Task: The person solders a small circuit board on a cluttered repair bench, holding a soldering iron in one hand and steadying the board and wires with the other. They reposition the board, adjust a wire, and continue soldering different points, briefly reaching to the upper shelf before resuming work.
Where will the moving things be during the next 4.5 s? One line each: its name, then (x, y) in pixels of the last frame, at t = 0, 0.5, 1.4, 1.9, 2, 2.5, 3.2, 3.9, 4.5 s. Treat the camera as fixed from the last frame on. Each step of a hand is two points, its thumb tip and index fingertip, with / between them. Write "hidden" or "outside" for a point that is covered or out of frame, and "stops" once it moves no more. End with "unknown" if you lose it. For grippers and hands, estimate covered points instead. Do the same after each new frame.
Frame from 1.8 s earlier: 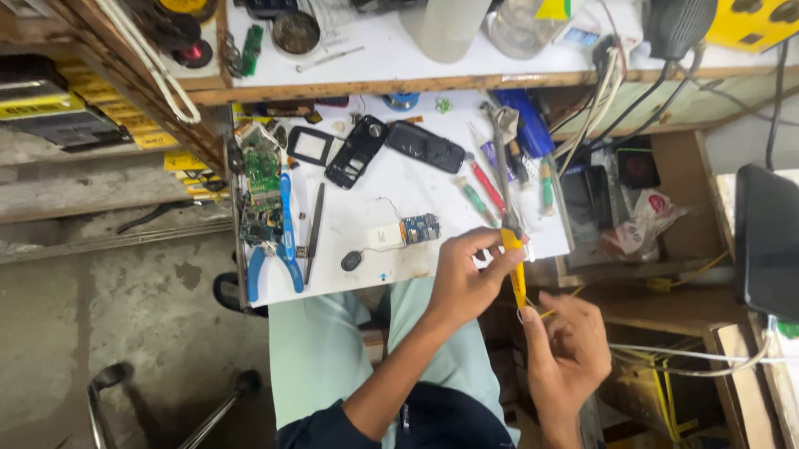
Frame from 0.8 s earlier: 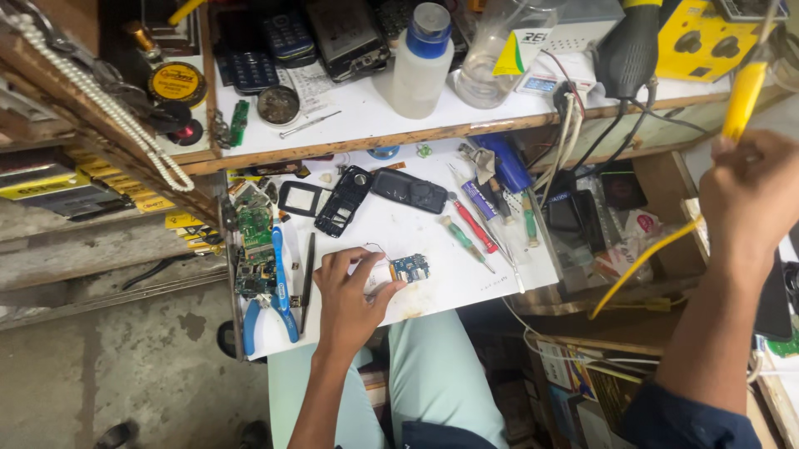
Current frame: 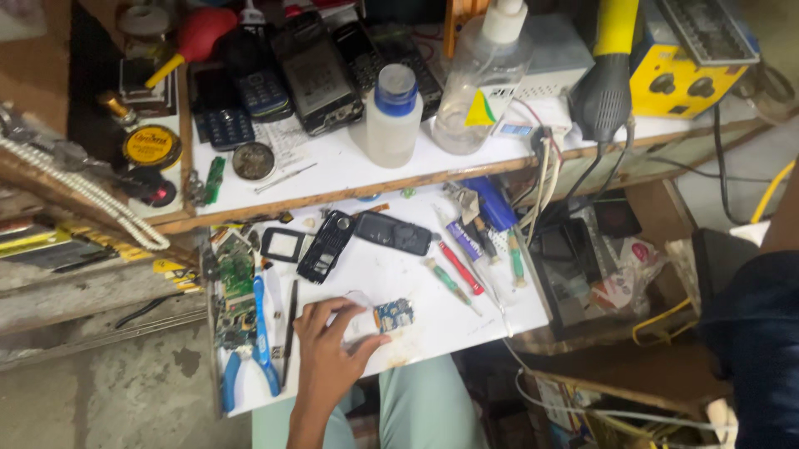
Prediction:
small blue phone circuit board with white screen: (383, 318) (377, 341) (393, 334) (415, 318) (418, 317) (418, 323) (417, 329) (410, 330) (407, 334)
left hand: (388, 338)/(363, 311) (375, 361)/(348, 349) (397, 358)/(367, 349) (403, 328)/(395, 310) (407, 328)/(397, 305) (409, 342)/(399, 322) (414, 353)/(400, 329) (410, 354)/(393, 334) (407, 357)/(390, 335)
right hand: (720, 18)/(724, 28) outside/(706, 0) (711, 6)/(718, 23) (753, 91)/(759, 111) (735, 147)/(742, 166) (499, 274)/(503, 262) (488, 125)/(563, 28) (487, 120)/(539, 59) (517, 233)/(520, 218)

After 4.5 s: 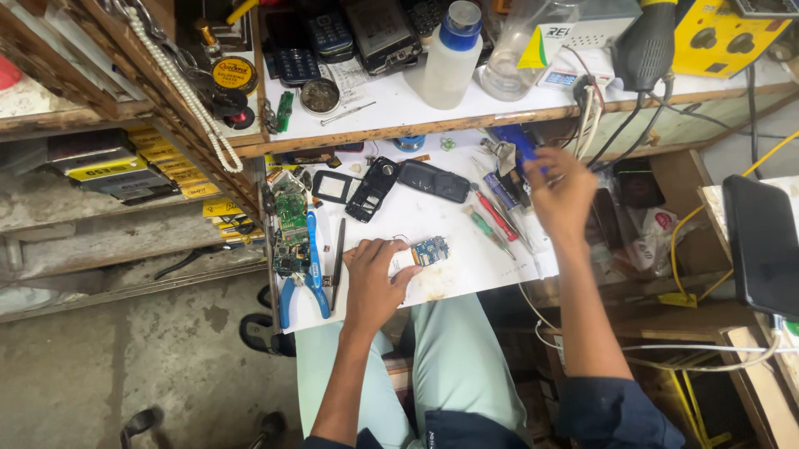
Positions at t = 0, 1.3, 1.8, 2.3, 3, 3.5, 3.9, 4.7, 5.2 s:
small blue phone circuit board with white screen: (421, 253) (423, 254) (422, 256) (425, 255) (427, 255) (425, 255) (427, 256) (425, 260) (419, 270)
small grey cleaning rag: (504, 156) hidden hidden hidden outside (498, 199) (475, 244) (441, 228) (419, 250)

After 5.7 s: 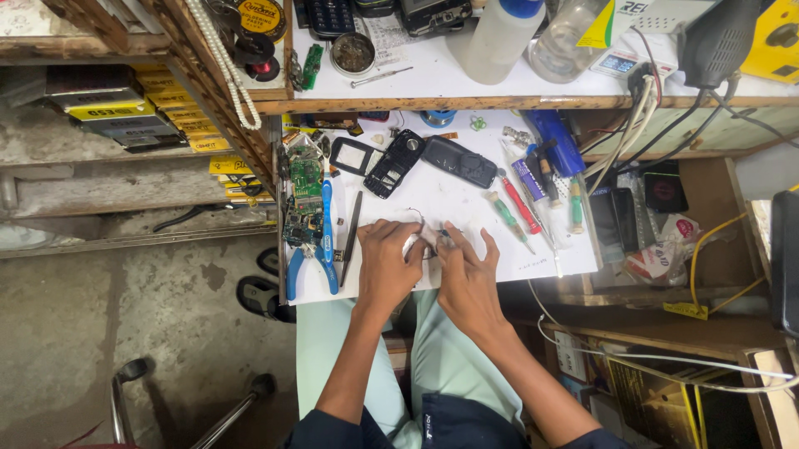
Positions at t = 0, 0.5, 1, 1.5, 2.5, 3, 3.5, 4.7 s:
small grey cleaning rag: (429, 234) (426, 232) (426, 236) (430, 244) (431, 236) (431, 233) hidden (436, 259)
right hand: (451, 263)/(447, 255) (450, 261)/(447, 249) (450, 274)/(440, 256) (455, 279)/(443, 257) (469, 239)/(468, 226) (456, 267)/(442, 242) (462, 252)/(454, 234) (466, 282)/(446, 262)

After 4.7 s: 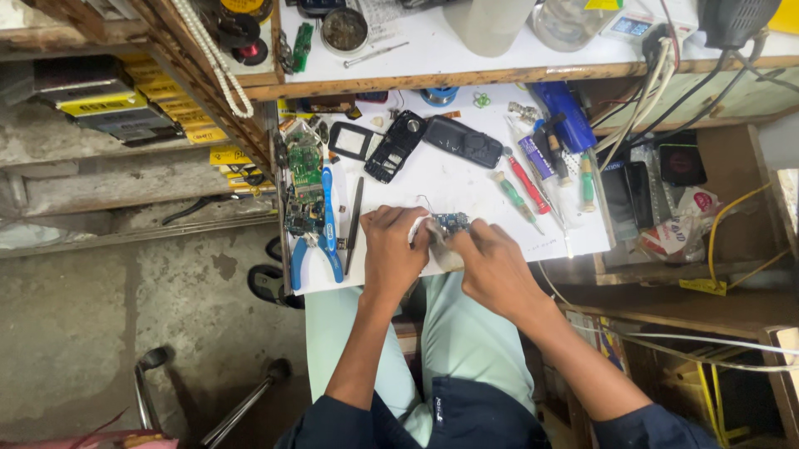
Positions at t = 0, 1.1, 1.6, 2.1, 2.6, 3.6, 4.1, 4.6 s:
small grey cleaning rag: (438, 239) (508, 165) (551, 116) stops
thin silver screwdriver: (376, 54) (376, 54) (376, 54) (376, 54) (376, 54) outside outside outside
right hand: (472, 262)/(451, 242) (511, 173)/(510, 152) (544, 159)/(550, 158) (454, 243)/(450, 219) (417, 130)/(416, 111) (400, 4)/(419, 11) outside (382, 3)/outside

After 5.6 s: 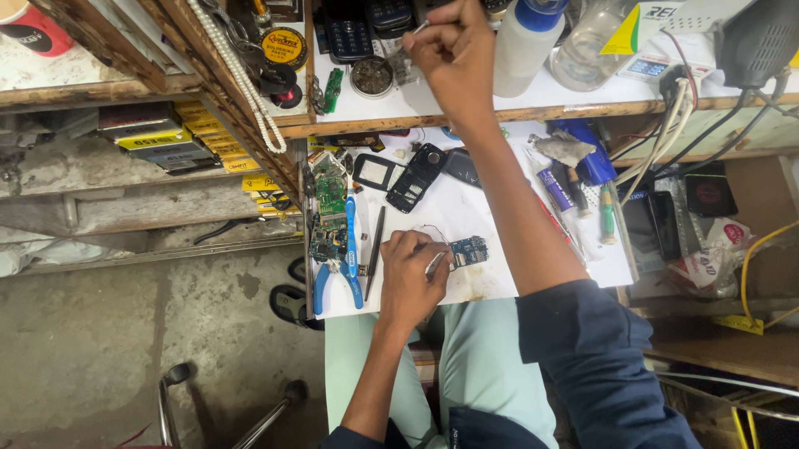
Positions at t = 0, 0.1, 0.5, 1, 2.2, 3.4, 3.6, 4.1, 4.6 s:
thin silver screwdriver: (412, 36) (420, 32) (457, 91) (506, 245) (492, 263) stops
right hand: (406, 37)/(432, 20) (417, 36)/(445, 19) (461, 95)/(487, 76) (514, 246)/(520, 232) (494, 267)/(500, 258) (491, 269)/(495, 259) stops

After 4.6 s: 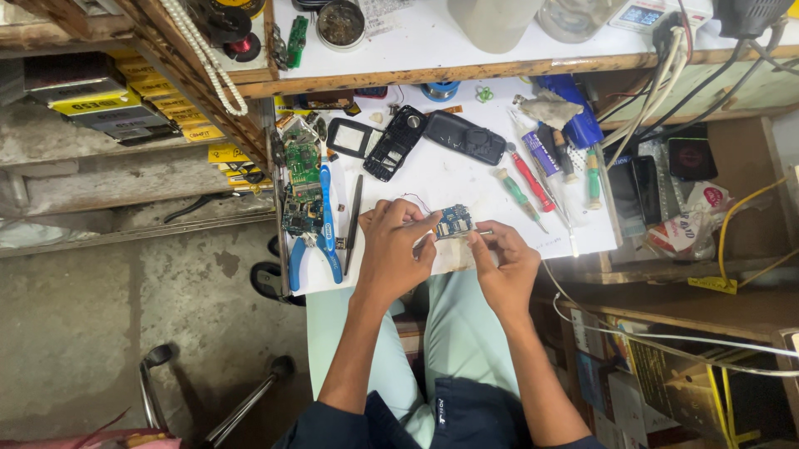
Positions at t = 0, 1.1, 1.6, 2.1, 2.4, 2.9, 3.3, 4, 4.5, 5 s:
thin silver screwdriver: (472, 232) (477, 230) (476, 233) (476, 231) (475, 216) (472, 213) stops
right hand: (473, 238)/(479, 223) (476, 237)/(482, 223) (475, 238)/(481, 225) (478, 235)/(484, 223) (475, 220)/(478, 206) (470, 217)/(472, 203) stops

